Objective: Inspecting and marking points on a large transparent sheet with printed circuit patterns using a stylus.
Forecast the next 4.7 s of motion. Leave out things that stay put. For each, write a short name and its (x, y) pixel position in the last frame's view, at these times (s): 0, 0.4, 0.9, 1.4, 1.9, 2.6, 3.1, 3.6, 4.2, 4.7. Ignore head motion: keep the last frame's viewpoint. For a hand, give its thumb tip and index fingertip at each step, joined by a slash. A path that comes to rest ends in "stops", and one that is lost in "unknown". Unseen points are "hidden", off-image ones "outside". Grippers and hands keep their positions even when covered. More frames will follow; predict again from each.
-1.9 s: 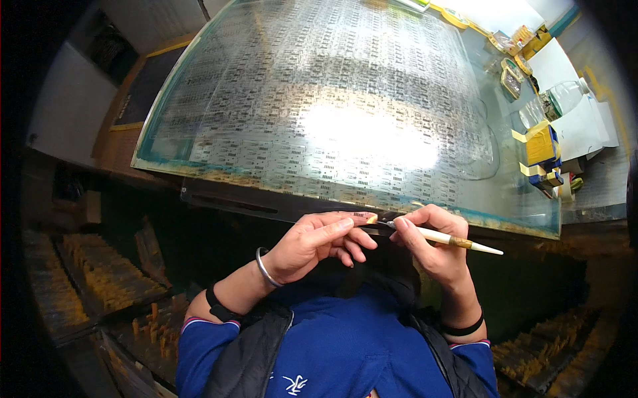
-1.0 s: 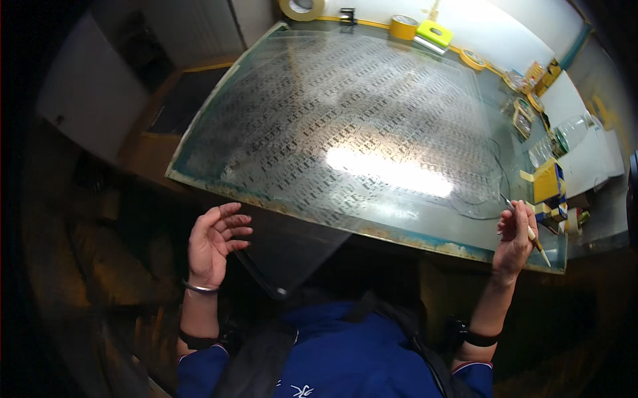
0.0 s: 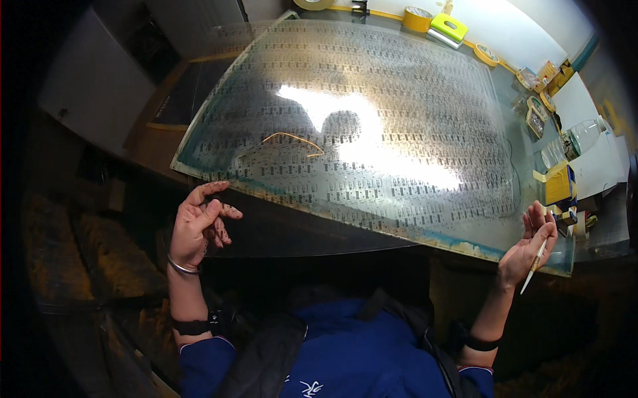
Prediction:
white stylus with gold band: (536, 259) (532, 249) (530, 242) (527, 246) (535, 250) (532, 251) (529, 247) (529, 248) (529, 250) (527, 257)
transparent sheet with rectangular circuit patterns: (349, 134) (364, 129) (364, 135) (385, 133) (357, 139) (360, 141) (408, 151) (367, 141) (369, 134) (368, 134)
left hand: (216, 199)/(225, 184) (217, 176)/(216, 152) (251, 226)/(254, 218) (268, 206)/(278, 205) (206, 206)/(212, 185) (209, 207)/(214, 186) (197, 203)/(200, 181) (197, 196)/(199, 175) (198, 194)/(200, 174) (185, 184)/(176, 172)
right hand: (551, 225)/(545, 211) (536, 212)/(533, 203) (525, 208)/(524, 200) (523, 208)/(524, 200) (531, 214)/(531, 206) (528, 214)/(528, 206) (525, 212)/(526, 206) unknown

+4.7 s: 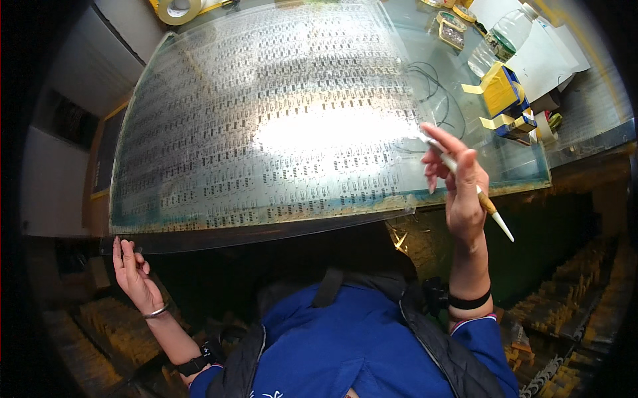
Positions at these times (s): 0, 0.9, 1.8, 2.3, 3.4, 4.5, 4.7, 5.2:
white stylus with gold band: (477, 191) (424, 178) (425, 185) (424, 179) (402, 174) stops
transparent sheet with rectangular circuit patterns: (264, 119) (246, 122) stops
left hand: (124, 244)/(117, 236) (273, 240)/(263, 207) unknown
right hand: (464, 150)/(428, 131) (368, 170)/(371, 173) (366, 184)/(372, 187) (369, 175)/(373, 180) (348, 176)/(350, 170) (350, 178)/(353, 179) stops

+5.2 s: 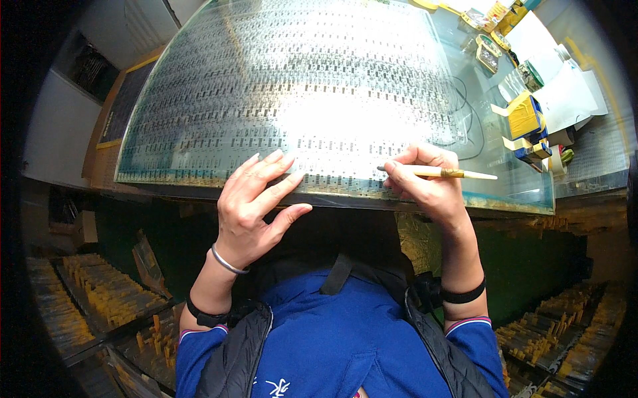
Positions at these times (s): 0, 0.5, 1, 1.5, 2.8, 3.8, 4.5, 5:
white stylus with gold band: (439, 172) (438, 172) (437, 172) (436, 171) (432, 164) (436, 186) (392, 270) (520, 215)
right hand: (386, 165)/(388, 167) (388, 166)/(387, 167) (387, 163)/(387, 166) (387, 165)/(388, 166) (391, 158)/(383, 155) (390, 179)/(385, 176) (354, 269)/(340, 247) (494, 170)/(467, 167)

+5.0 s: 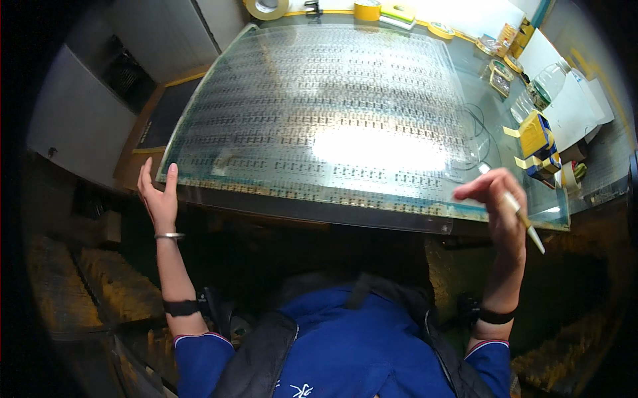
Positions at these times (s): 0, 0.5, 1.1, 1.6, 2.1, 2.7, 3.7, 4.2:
white stylus with gold band: (523, 219) (516, 189) (517, 194) (473, 212) (492, 208) (520, 190) (518, 188) (516, 200)
transparent sheet with rectangular circuit patterns: (319, 117) (309, 121) (333, 118) (326, 115) (298, 117) (287, 102) hidden hidden
left hand: (172, 166)/(148, 159) (165, 188)/(167, 188) (168, 189)/(171, 190) (165, 185)/(171, 183) (170, 185)/(177, 184) (153, 197)/(159, 188) (177, 212)/(177, 212) (153, 207)/(148, 204)
right hand: (497, 180)/(475, 181) (503, 157)/(490, 156) (505, 158)/(490, 155) (436, 202)/(433, 195) (460, 206)/(456, 203) (515, 161)/(500, 153) (509, 162)/(497, 156) (504, 159)/(491, 154)

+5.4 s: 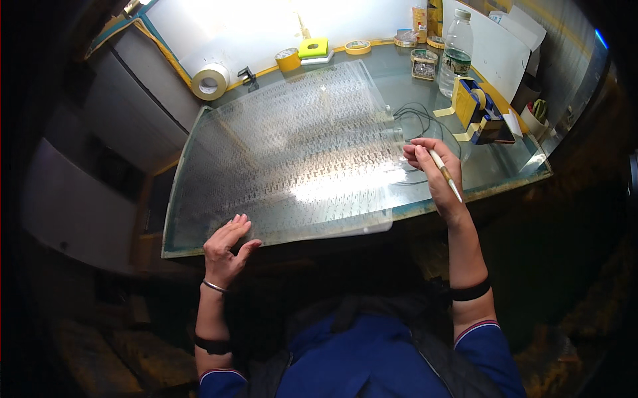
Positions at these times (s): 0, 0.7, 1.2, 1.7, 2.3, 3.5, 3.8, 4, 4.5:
white stylus with gold band: (444, 171) (450, 175) (444, 176) (451, 170) (449, 171) (398, 186) (401, 189) stops
transparent sheet with dotted circuit patterns: (289, 164) (268, 133) (287, 183) (277, 185) (281, 179) (287, 174) stops
left hand: (258, 242)/(247, 223) (236, 229)/(241, 215) (268, 256)/(261, 235) (273, 260)/(260, 234) (275, 263)/(257, 227) (285, 237)/(273, 212) unknown
right hand: (420, 147)/(411, 143) (432, 140)/(416, 145) (409, 153)/(409, 152) (419, 147)/(418, 146) (436, 139)/(420, 136) (362, 193)/(362, 192) (364, 198)/(365, 196) stops

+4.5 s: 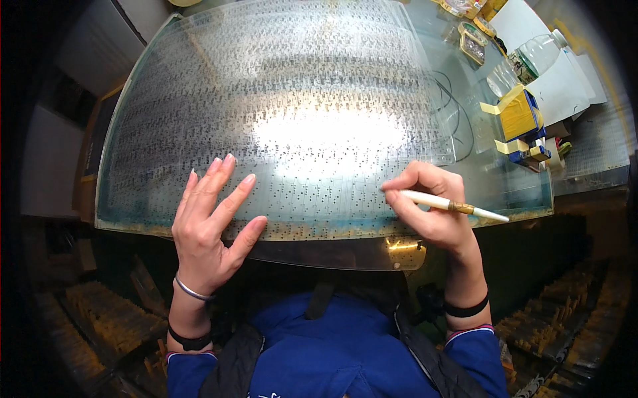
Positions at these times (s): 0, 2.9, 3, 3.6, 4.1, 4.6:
right hand: (390, 196)/(390, 194) (382, 201)/(379, 196) (382, 203)/(379, 198) (382, 197)/(379, 192) (384, 202)/(381, 196) (389, 221)/(385, 218)

